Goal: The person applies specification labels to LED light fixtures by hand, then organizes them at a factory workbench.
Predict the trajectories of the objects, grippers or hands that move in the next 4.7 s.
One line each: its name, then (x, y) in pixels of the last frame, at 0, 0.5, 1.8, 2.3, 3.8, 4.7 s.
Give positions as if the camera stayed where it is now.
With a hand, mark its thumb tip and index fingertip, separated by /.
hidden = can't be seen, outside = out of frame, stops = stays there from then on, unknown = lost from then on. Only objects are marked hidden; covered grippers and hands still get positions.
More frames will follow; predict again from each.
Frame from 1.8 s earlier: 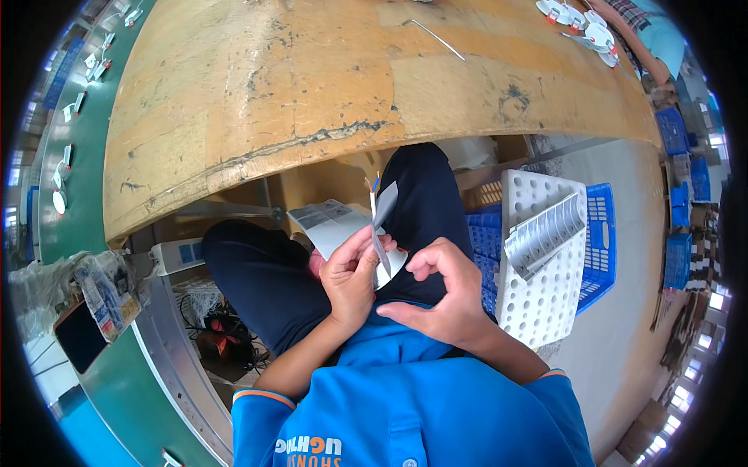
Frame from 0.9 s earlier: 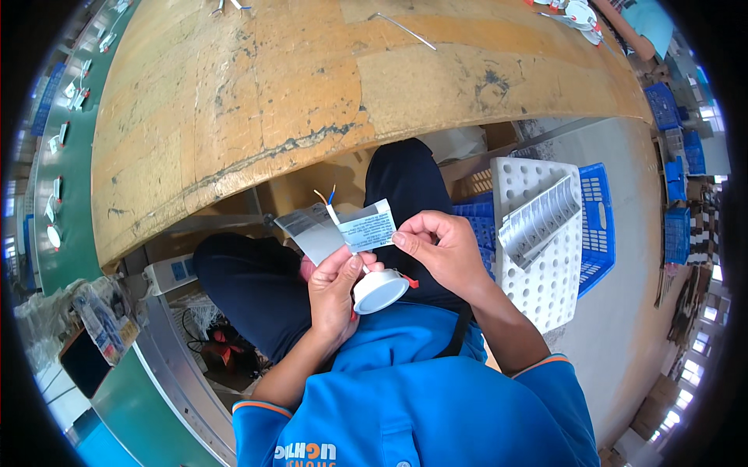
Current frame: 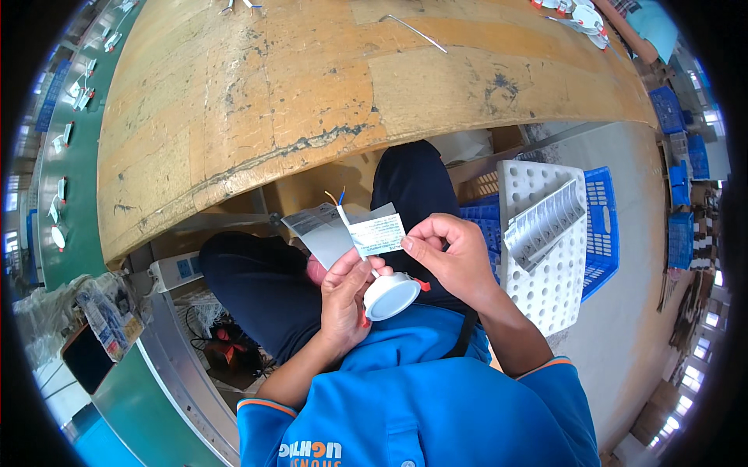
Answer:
white downlight with silver cable label: (390, 297) (389, 294) (389, 291) (389, 297) (392, 257) (413, 297)
left hand: (364, 262)/(373, 244) (352, 255)/(368, 247) (348, 250)/(367, 249) (348, 262)/(366, 257) (401, 262)/(386, 261) (414, 264)/(418, 255)
right hand: (409, 243)/(414, 244) (407, 246)/(411, 247) (402, 240)/(406, 242) (409, 229)/(413, 230) (402, 240)/(398, 230) (417, 282)/(413, 276)

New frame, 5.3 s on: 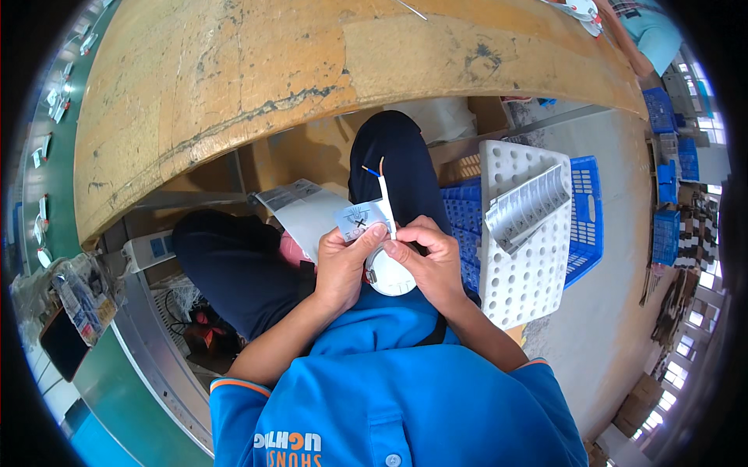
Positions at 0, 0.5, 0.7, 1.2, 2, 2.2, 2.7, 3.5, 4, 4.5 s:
white downlight with silver cable label: (392, 272) (390, 264) (390, 260) (391, 254) (411, 263) (412, 259) (402, 259) stops
left hand: (377, 229)/(385, 222) (376, 224)/(382, 222) (376, 220)/(381, 218) (377, 215)/(382, 213) (418, 227)/(421, 225) (421, 228)/(426, 225) (417, 226)/(418, 231) (420, 231)/(424, 237) stops
right hand: (387, 246)/(390, 240) (387, 236)/(392, 236) (390, 230)/(394, 231) (394, 224)/(398, 223) (434, 206)/(438, 200) (430, 204)/(442, 204) (431, 211)/(444, 212) (434, 218)/(448, 219) (435, 219)/(445, 223) (439, 223)/(449, 228)

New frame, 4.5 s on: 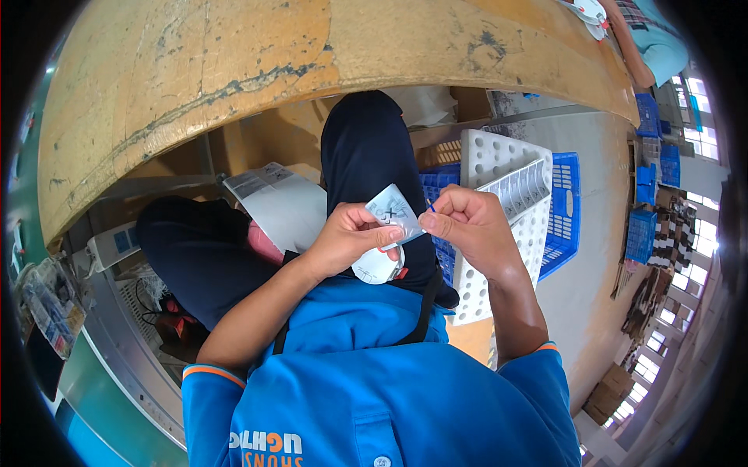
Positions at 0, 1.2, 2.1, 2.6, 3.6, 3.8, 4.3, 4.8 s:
white downlight with silver cable label: (378, 262) (370, 257) (374, 260) (370, 266) (376, 264) (374, 264) (423, 309) (409, 327)
left hand: (399, 230)/(402, 238) (401, 229)/(401, 237) (383, 213)/(393, 240) (394, 229)/(396, 239) (404, 235)/(406, 234) (399, 235)/(403, 236) (395, 240)/(393, 221) (369, 232)/(368, 234)
right hand: (422, 222)/(432, 227) (424, 216)/(431, 222) (433, 195)/(434, 190) (419, 212)/(431, 216) (417, 225)/(429, 227) (419, 225)/(430, 229) (397, 199)/(421, 203) (400, 213)/(389, 184)

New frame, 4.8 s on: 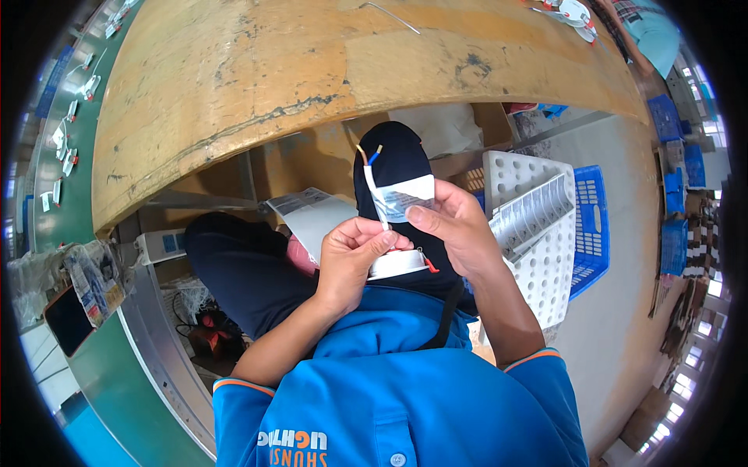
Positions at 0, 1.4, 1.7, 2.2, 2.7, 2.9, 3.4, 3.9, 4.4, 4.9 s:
white downlight with silver cable label: (396, 263) (394, 267) (392, 267) (391, 280) (400, 281) (404, 294) (120, 431) hidden hidden hidden
left hand: (389, 233)/(389, 236) (388, 241)/(393, 244) (396, 246)/(398, 245) (399, 255)/(402, 256) (396, 258)/(396, 261) (378, 261)/(380, 266) (121, 427)/(123, 425) (133, 342)/(122, 341) (163, 212)/(164, 194) (409, 86)/(413, 55)
right hand: (410, 211)/(403, 191) (437, 179)/(429, 173) (419, 209)/(422, 201) (408, 232)/(417, 220) (411, 219)/(416, 216) (404, 218)/(411, 220) (361, 181)/(354, 190) (455, 152)/(442, 149) (528, 30)/(528, 25) (517, 19)/(515, 18)

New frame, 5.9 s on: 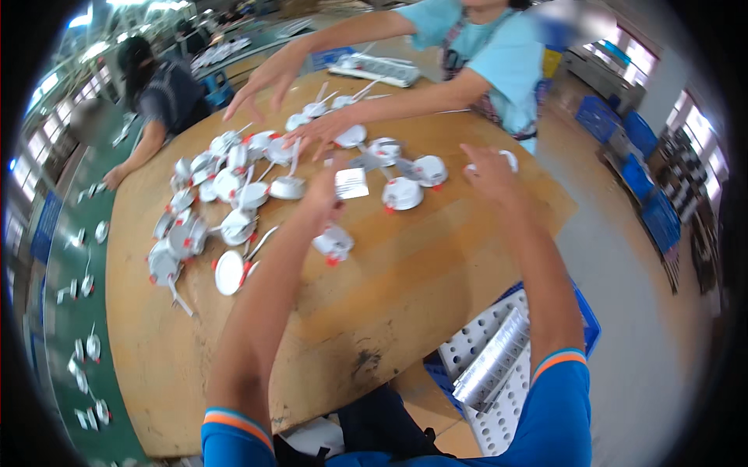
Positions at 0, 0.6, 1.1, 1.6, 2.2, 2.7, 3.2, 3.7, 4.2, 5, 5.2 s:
white downlight with silver cable label: (333, 243) (370, 310) (274, 464) hidden hidden hidden hidden hidden hidden hidden hidden
white downlight with silver cable label: (476, 173) (496, 172) (453, 228) hidden hidden hidden hidden hidden hidden hidden hidden
bunch of white downlights with red clips: (102, 410) (102, 410) (102, 410) (102, 410) (102, 410) (102, 410) (116, 426) (102, 414) (106, 370) (121, 293) (192, 220)
left hand: (347, 159)/(356, 180) (372, 202)/(394, 240) (219, 416)/(264, 433) unknown
right hand: (471, 178)/(469, 144) (492, 161)/(496, 161) (478, 185)/(475, 190) unknown

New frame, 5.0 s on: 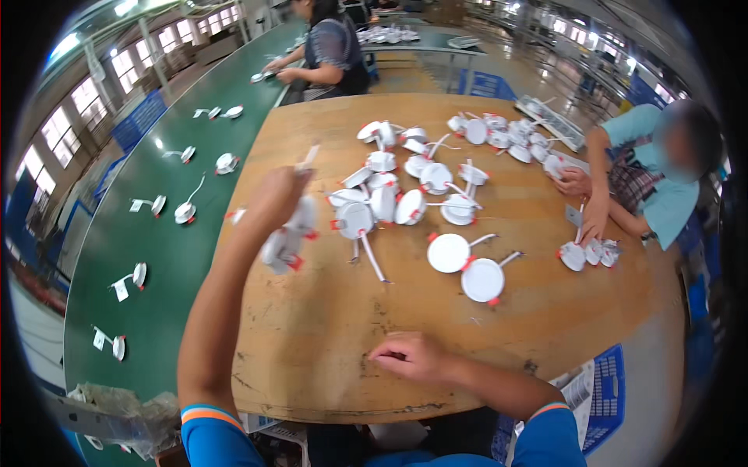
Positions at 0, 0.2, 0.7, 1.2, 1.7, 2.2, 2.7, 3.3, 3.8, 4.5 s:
bunch of white downlights with red clips: (286, 233) (459, 204) hidden hidden hidden hidden hidden hidden hidden hidden
pair of white downlights with red clips: (185, 212) (185, 212) (185, 212) (178, 222) (223, 182) (423, 149) hidden hidden hidden hidden
white downlights with silver cable labels: (573, 256) (573, 256) (573, 256) (573, 256) (573, 256) (573, 256) (573, 256) (571, 279) (593, 267) (396, 444)
left hand: (311, 173)/(294, 193) (471, 175)/(460, 155) (209, 218)/(190, 209) (204, 204)/(194, 194) (241, 170)/(240, 174) (384, 131)/(379, 126) (245, 335)/(220, 294) (215, 440)/(210, 422) (238, 438)/(236, 421) (418, 450)/(414, 431)
right hand: (383, 362)/(378, 357) (377, 361)/(371, 357) (398, 362)/(396, 360) (392, 345)/(389, 343) (394, 350)/(390, 347) (363, 357)/(361, 353) (612, 275)/(638, 243) (598, 234)/(602, 231) (607, 222)/(611, 226) outside/(388, 447)

